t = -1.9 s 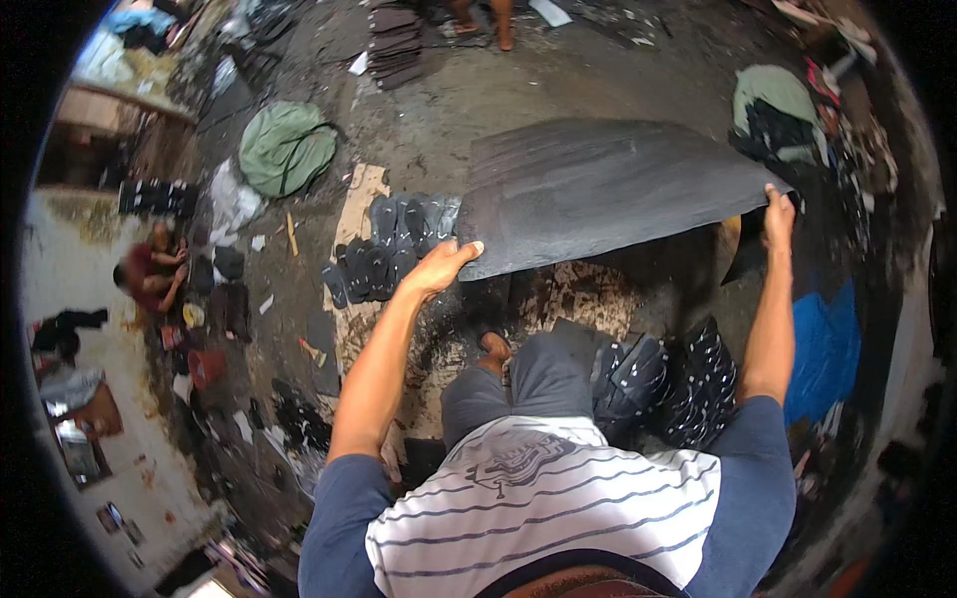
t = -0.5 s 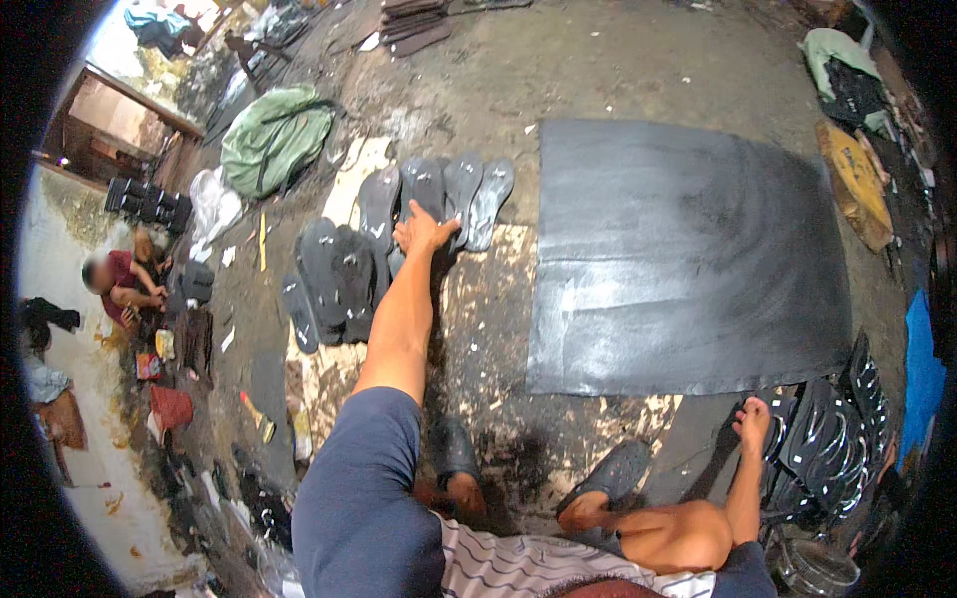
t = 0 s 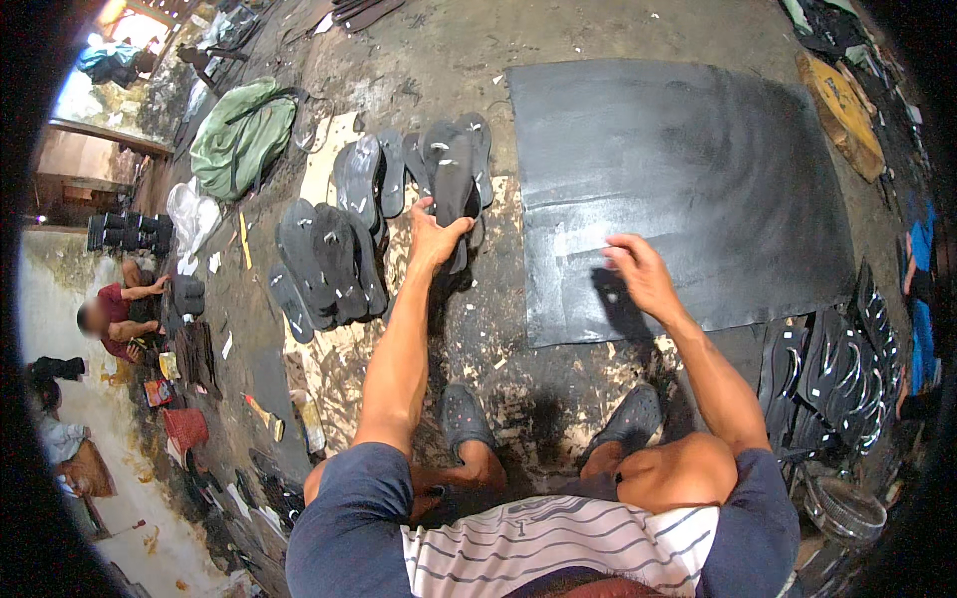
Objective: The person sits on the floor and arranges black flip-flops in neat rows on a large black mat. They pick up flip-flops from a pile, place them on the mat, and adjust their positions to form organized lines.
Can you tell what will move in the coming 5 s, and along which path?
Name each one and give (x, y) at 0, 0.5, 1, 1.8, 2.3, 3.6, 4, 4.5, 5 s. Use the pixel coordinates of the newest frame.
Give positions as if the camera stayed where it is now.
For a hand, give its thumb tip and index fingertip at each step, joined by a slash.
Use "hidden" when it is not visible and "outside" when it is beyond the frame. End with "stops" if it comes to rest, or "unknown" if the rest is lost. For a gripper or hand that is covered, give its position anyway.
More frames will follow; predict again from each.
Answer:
large black rubber mat: (680, 202) (680, 202) (680, 202) (680, 202) (679, 240) (682, 201) stops
black flip-flop: (453, 182) (527, 233) (605, 229) (612, 231) (625, 269) (604, 309) stops
black flip-flop: hidden (489, 209) (516, 215) (516, 215) (516, 215) (511, 205) (595, 263) (620, 283) (597, 307)
left hand: (470, 221)/(424, 203) (547, 289)/(492, 239) (547, 239)/(563, 238) (555, 245)/(567, 248) (542, 330)/(545, 331) (500, 248)/(469, 208) (536, 292)/(589, 291) (555, 247)/(550, 236) (584, 259)/(575, 245)
right hand: (613, 253)/(610, 245) (540, 223)/(540, 209) (641, 198)/(631, 184) (649, 240)/(653, 221) (677, 283)/(688, 265) (663, 289)/(672, 277) (629, 241)/(619, 231) (628, 252)/(632, 237) (597, 275)/(599, 251)

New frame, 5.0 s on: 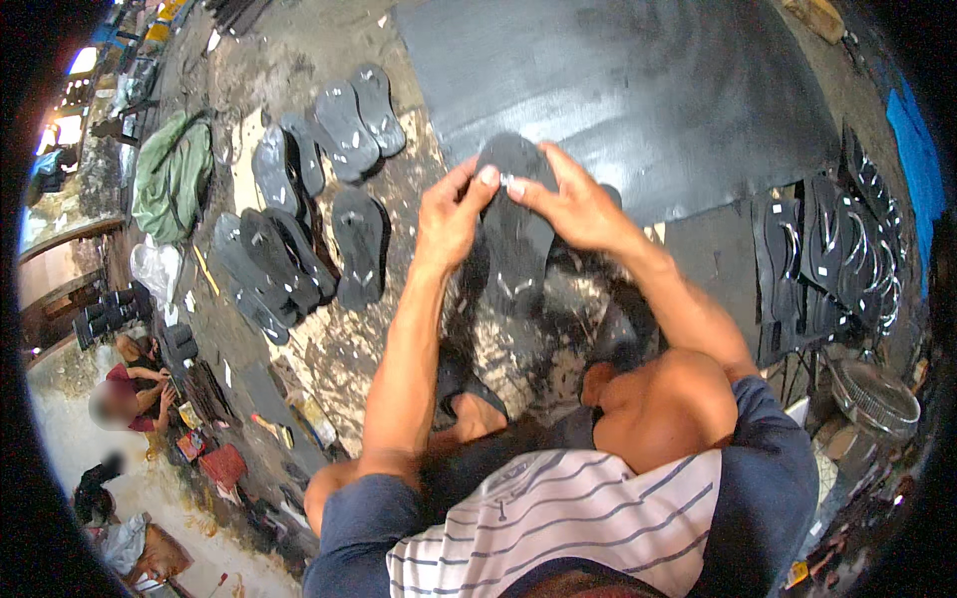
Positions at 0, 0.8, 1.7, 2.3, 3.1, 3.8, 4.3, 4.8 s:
black flip-flop: (516, 224) (528, 158) (541, 174) stops
black flip-flop: (344, 127) (344, 127) (344, 127) (362, 121) (315, 125) (415, 91) (526, 131) (527, 135)
left hand: (495, 172)/(488, 160) (445, 174)/(454, 171) (360, 178)/(348, 167) (377, 125)/(342, 128) (358, 170)/(291, 150) (355, 73)/(359, 82) (473, 157)/(462, 154) (473, 150)/(451, 140)
right hand: (514, 186)/(515, 158) (589, 153)/(591, 123) (636, 85)/(641, 80) (528, 182)/(512, 154) (299, 91)/(310, 88) (466, 122)/(424, 78) (567, 95)/(567, 95) (575, 123)/(576, 95)

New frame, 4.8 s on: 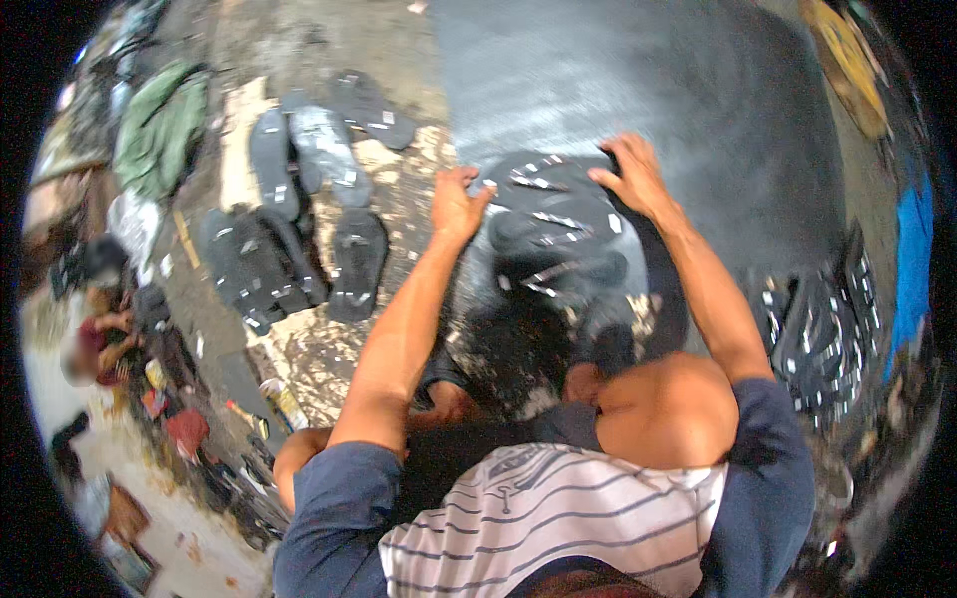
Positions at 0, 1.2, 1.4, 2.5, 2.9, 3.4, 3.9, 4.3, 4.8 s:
black flip-flop: (329, 152) (520, 199) (502, 229) (543, 132) stops
black flip-flop: (371, 109) (371, 109) (371, 109) (371, 109) (381, 101) (565, 174) (487, 162) (544, 72) (531, 93)
left hand: (487, 181)/(465, 163) (505, 145)/(511, 135) (514, 169)/(531, 177) (484, 142)/(456, 131) (393, 116)/(387, 120) (530, 210)/(508, 153) (440, 109)/(428, 115) (472, 93)/(458, 92) (468, 108)/(448, 108)
right hand: (599, 176)/(607, 146) (541, 163)/(542, 141) (575, 187)/(562, 144) (601, 137)/(610, 113) (626, 124)/(628, 110) (576, 110)/(577, 101) (544, 205)/(531, 142) (597, 69)/(606, 53) (585, 93)/(600, 74)

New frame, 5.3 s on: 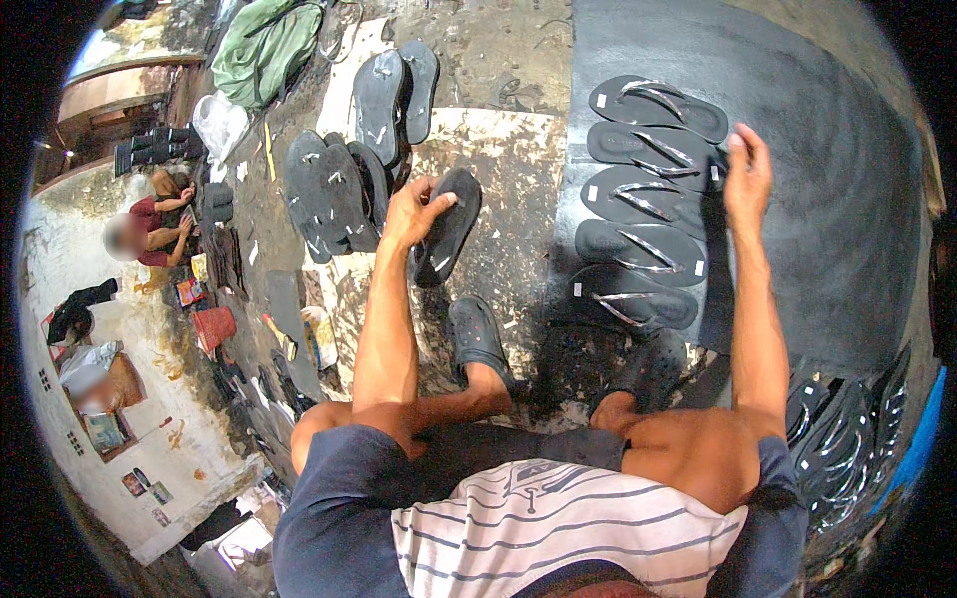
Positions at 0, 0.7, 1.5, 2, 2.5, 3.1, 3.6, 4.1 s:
black flip-flop: (447, 226) (574, 224) (725, 117) (661, 147) (668, 67) stops
black flip-flop: (378, 105) (378, 105) (378, 105) (378, 105) (378, 105) (378, 105) (376, 91) (633, 194)
black flip-flop: hidden hidden (521, 183) (482, 153) stops
left hand: (459, 195)/(446, 184) (557, 203)/(553, 182) (474, 195)/(478, 190) (608, 166)/(607, 140) (603, 58)/(594, 59) (544, 85)/(525, 73) (410, 108)/(354, 93) (605, 139)/(582, 119)
right hand: (738, 143)/(741, 131) (609, 190)/(620, 172) (784, 174)/(776, 162) (729, 164)/(726, 152) (720, 87)/(730, 74) (736, 116)/(745, 108) (756, 136)/(757, 125) (632, 149)/(649, 145)

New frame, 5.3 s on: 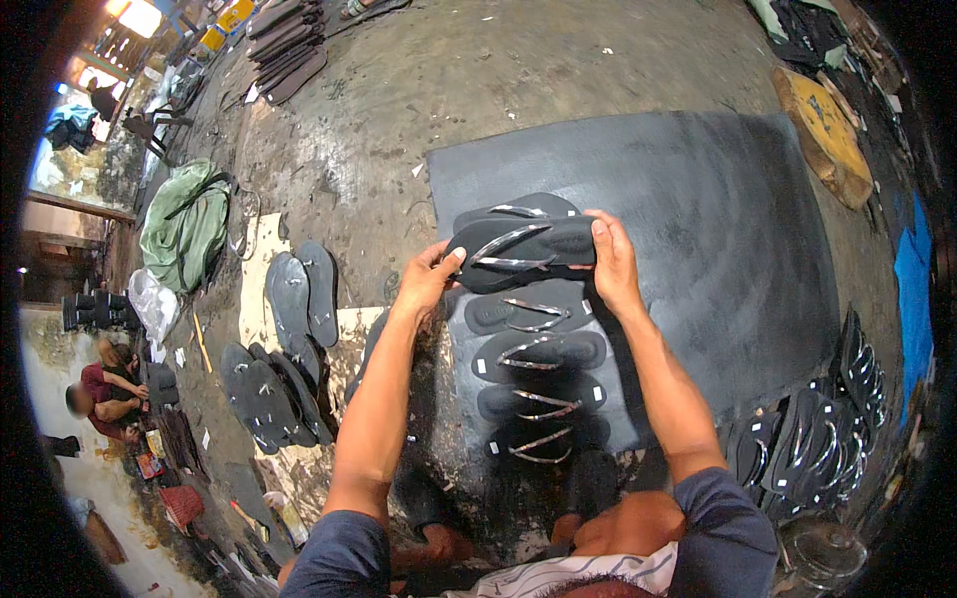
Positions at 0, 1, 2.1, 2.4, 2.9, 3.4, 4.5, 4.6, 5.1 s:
large black rubber mat: (643, 269) (643, 269) (643, 269) (643, 269) (643, 269) (643, 269) (643, 269) (595, 297) (595, 298)
black flip-flop: (523, 248) (510, 183) (440, 158) stops
black flip-flop: (366, 351) hidden (411, 368) (463, 379) (517, 355) (580, 363) (581, 385) stops
left hand: (462, 248)/(457, 241) (481, 204)/(445, 177) (394, 352)/(368, 309) (450, 361)/(434, 316) (502, 413)/(477, 352) (485, 363)/(501, 367) (511, 430)/(509, 428) (485, 425)/(492, 428) (472, 416)/(472, 419)
right hand: (601, 220)/(590, 211) (551, 188)/(555, 171) (477, 297)/(482, 275) (467, 339)/(466, 312) (540, 309)/(553, 273) (644, 367)/(651, 334) (632, 426)/(630, 425) (633, 415)/(630, 418) (633, 408)/(633, 412)

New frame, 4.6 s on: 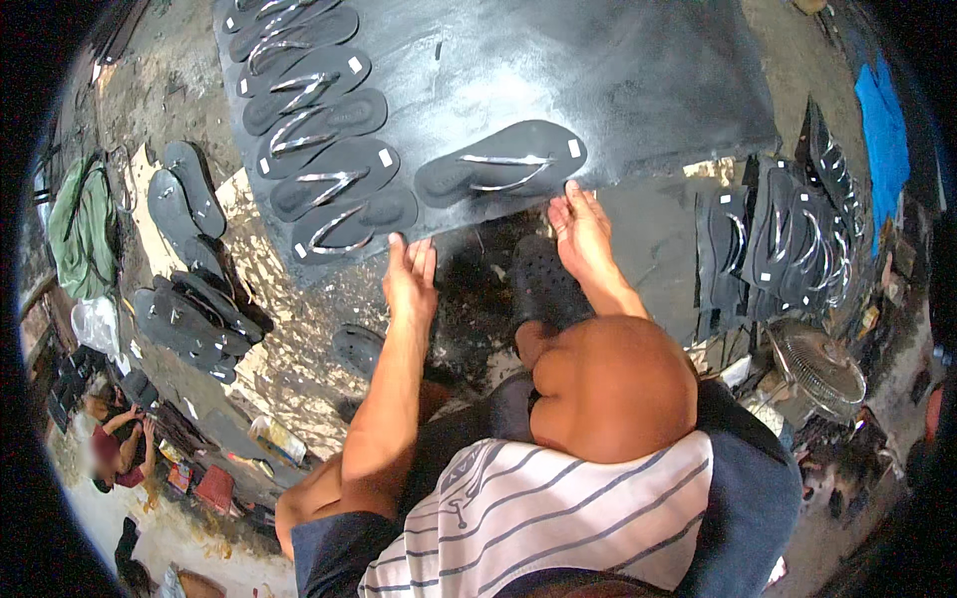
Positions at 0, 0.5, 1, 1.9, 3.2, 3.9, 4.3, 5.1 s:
large black rubber mat: (501, 75) (493, 72) (459, 78) (464, 37) stops
black flip-flop: (199, 318) (199, 318) (199, 318) (196, 289) (432, 65) (484, 101) stops
left hand: (401, 238)/(416, 241) (382, 232)/(387, 237) (339, 240)/(352, 234) (191, 274)/(170, 269) (412, 128)/(435, 130) (401, 135)/(396, 131) (401, 138)/(390, 129) (158, 313)/(137, 341)
right hand: (573, 185)/(571, 191) (570, 176)/(572, 182) (576, 170)/(578, 177) (525, 132)/(518, 120) (460, 95)/(464, 57) (551, 81)/(556, 55) (552, 95)/(561, 67) (545, 55)/(551, 31)

